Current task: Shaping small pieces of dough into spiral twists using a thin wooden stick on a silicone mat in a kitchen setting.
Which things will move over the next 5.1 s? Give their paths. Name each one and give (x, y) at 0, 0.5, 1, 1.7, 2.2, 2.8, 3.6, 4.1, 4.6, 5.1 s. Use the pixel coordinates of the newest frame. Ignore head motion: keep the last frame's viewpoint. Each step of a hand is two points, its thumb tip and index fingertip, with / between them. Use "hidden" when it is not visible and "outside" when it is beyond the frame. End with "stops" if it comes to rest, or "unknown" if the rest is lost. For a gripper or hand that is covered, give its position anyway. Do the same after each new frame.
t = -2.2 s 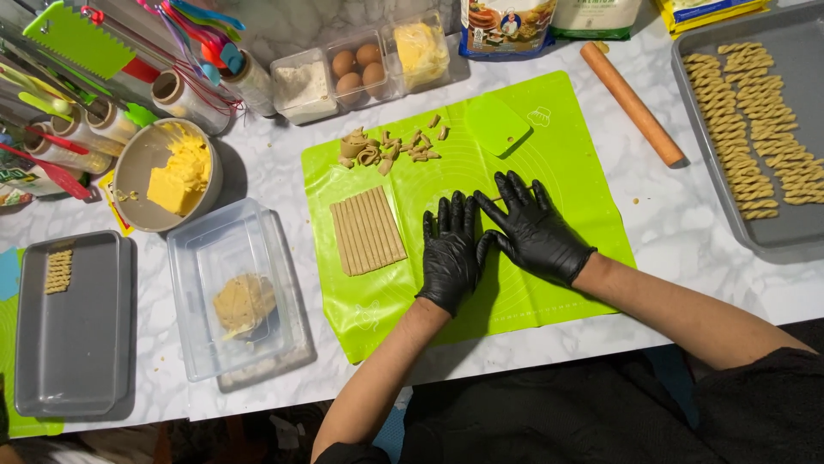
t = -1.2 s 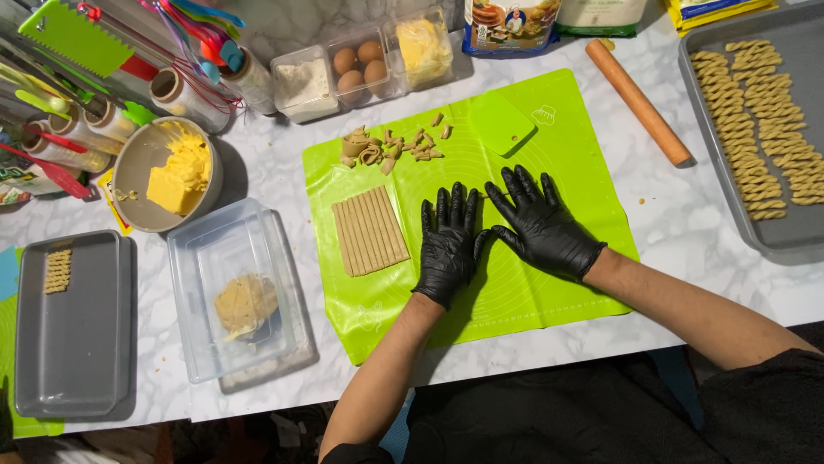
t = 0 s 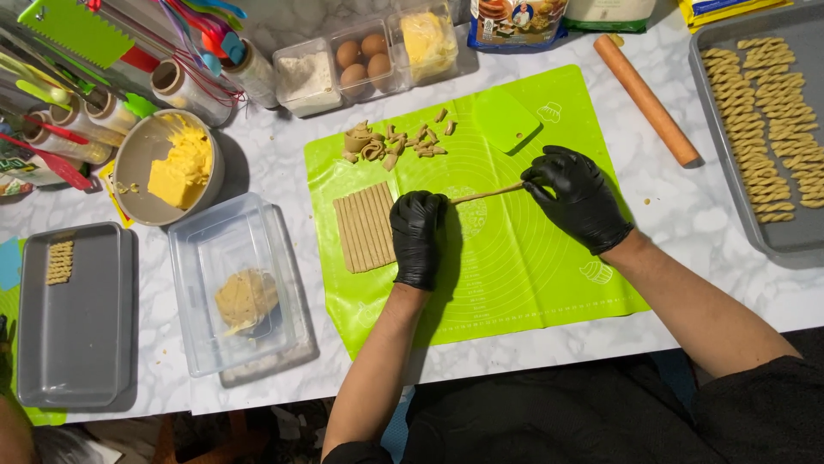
left hand: (444, 207)/(440, 193) (488, 228)/(467, 190) (439, 205)/(433, 196) (442, 204)/(438, 187) (444, 208)/(429, 192) (443, 200)/(406, 187) (447, 202)/(438, 204) (442, 205)/(439, 203) (460, 178)/(462, 161) (488, 202)/(484, 185)
right hand: (527, 184)/(531, 176) (500, 220)/(495, 184) (526, 181)/(528, 173) (532, 196)/(528, 189) (533, 192)/(522, 180) (534, 188)/(522, 167) (533, 193)/(529, 184) (535, 181)/(532, 170) (516, 169)/(511, 156) (499, 202)/(495, 187)

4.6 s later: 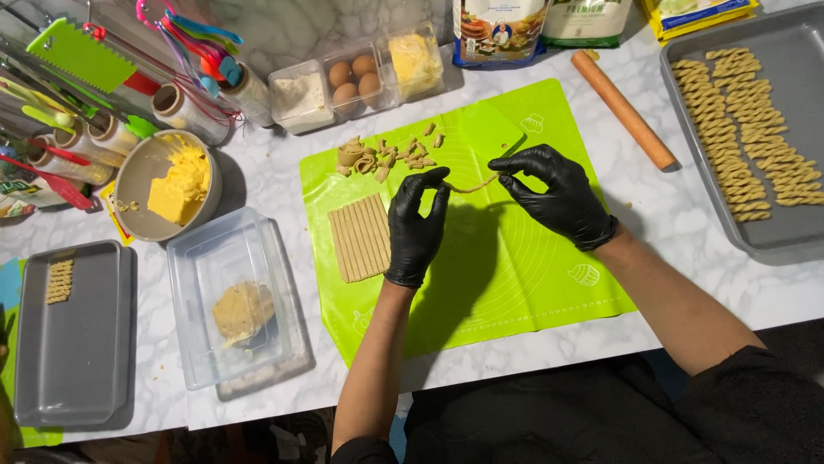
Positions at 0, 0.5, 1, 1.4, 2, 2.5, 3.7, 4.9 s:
dough strip twist: (471, 189) (473, 207) stops
left hand: (447, 187)/(448, 170) (474, 208)/(470, 192) (478, 212)/(476, 200) (444, 196)/(451, 194) (470, 215)/(469, 190) (465, 208)/(468, 195) (464, 213)/(464, 208) (473, 211)/(466, 207)
right hand: (499, 176)/(493, 164) (485, 208)/(480, 194) (473, 223)/(468, 186) (480, 217)/(478, 184) (485, 200)/(483, 185) (486, 201)/(483, 186) (491, 199)/(490, 192) (483, 194)/(480, 178)

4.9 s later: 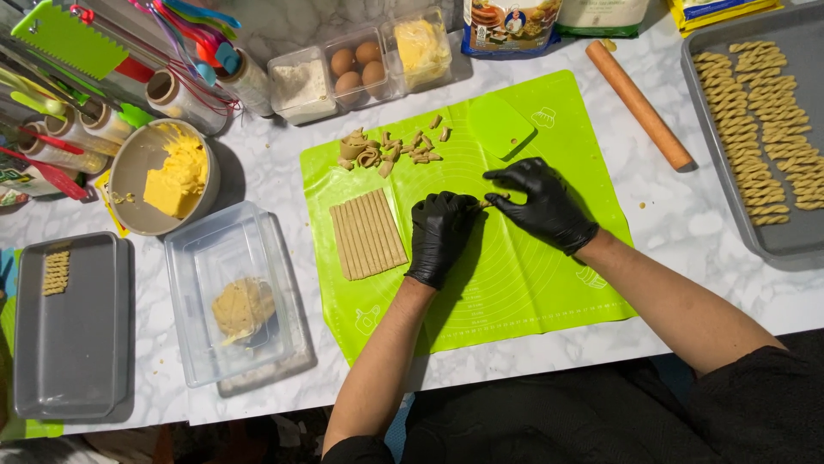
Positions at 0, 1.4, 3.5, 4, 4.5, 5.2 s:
dough strip twist: (483, 204) hidden (810, 215) (810, 215) (803, 198) (822, 212)
thin dough strip: (394, 226) hidden hidden hidden hidden (428, 211)
green plastic dough scraper: (502, 126) (485, 213) (506, 122) stops
left hand: (480, 210)/(473, 206) (476, 213)/(466, 214) (367, 193)/(372, 180) (382, 192)/(379, 180) (378, 192)/(377, 190) (434, 209)/(432, 204)

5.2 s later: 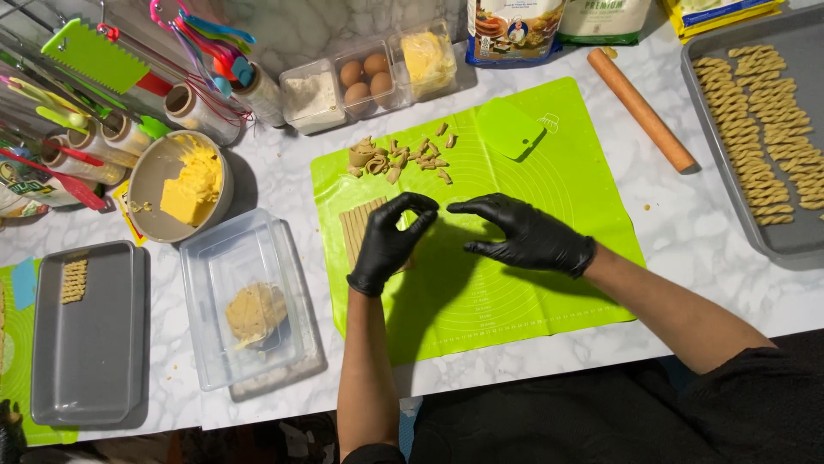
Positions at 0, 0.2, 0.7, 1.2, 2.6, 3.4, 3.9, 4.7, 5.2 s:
thin dough strip: (435, 215) (469, 224) (488, 202) (490, 201) (488, 208) (491, 216) (489, 209) hidden hidden
left hand: (441, 214)/(439, 209) (471, 213)/(471, 205) (452, 206)/(449, 202) (462, 202)/(458, 197) (503, 240)/(468, 200) (496, 241)/(468, 206) (494, 232)/(463, 199) (504, 245)/(488, 209) (504, 233)/(480, 197)
right hand: (465, 248)/(452, 214) (463, 256)/(453, 211) (523, 196)/(518, 185) (516, 197)/(514, 190) (499, 227)/(493, 185) (501, 235)/(500, 191) (501, 223)/(503, 181) (502, 242)/(490, 202) (505, 239)/(489, 192)

